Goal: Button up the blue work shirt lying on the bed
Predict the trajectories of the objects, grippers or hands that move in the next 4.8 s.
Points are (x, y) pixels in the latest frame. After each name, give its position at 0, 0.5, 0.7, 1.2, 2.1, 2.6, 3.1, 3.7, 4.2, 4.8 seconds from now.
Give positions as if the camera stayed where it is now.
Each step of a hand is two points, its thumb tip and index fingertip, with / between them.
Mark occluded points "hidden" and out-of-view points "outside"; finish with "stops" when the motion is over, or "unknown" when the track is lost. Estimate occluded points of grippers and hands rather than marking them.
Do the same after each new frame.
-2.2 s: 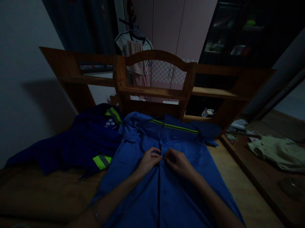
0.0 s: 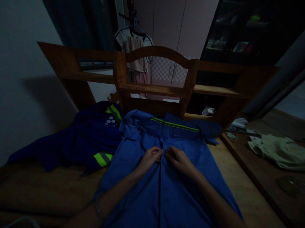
blue short-sleeved work shirt: (163, 166) (164, 165) (164, 166) (163, 166) (162, 170) (162, 173) (161, 177) (160, 180) (161, 179) (163, 178)
right hand: (167, 154)/(167, 155) (168, 153)/(168, 155) (168, 153)/(169, 155) (167, 154)/(168, 156) (169, 153)/(170, 155) (172, 196)/(169, 199) (173, 206)/(163, 197) (182, 200)/(177, 186) (172, 208)/(165, 200) (175, 199)/(170, 189)

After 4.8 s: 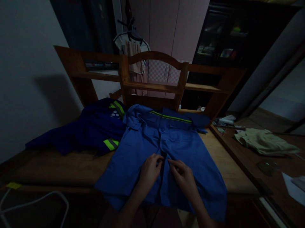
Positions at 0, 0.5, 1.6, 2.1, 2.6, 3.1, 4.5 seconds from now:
left hand: (161, 162)/(165, 161) (162, 161)/(166, 160) (165, 160)/(164, 161) (163, 160)/(163, 156) (164, 160)/(164, 156) (165, 163)/(165, 157) (169, 159)/(168, 160)

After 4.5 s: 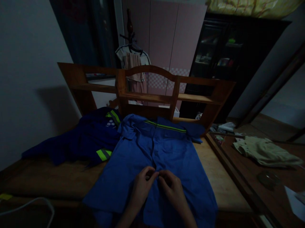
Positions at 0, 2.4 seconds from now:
left hand: (157, 172)/(157, 173) (149, 200)/(149, 197)
right hand: (162, 177)/(159, 176) (158, 203)/(161, 205)

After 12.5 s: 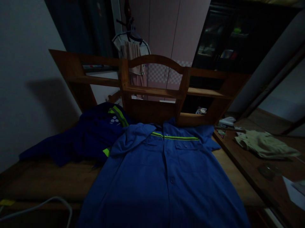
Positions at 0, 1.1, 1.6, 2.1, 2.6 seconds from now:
blue short-sleeved work shirt: hidden (166, 175) (158, 175) (157, 166) (158, 163)

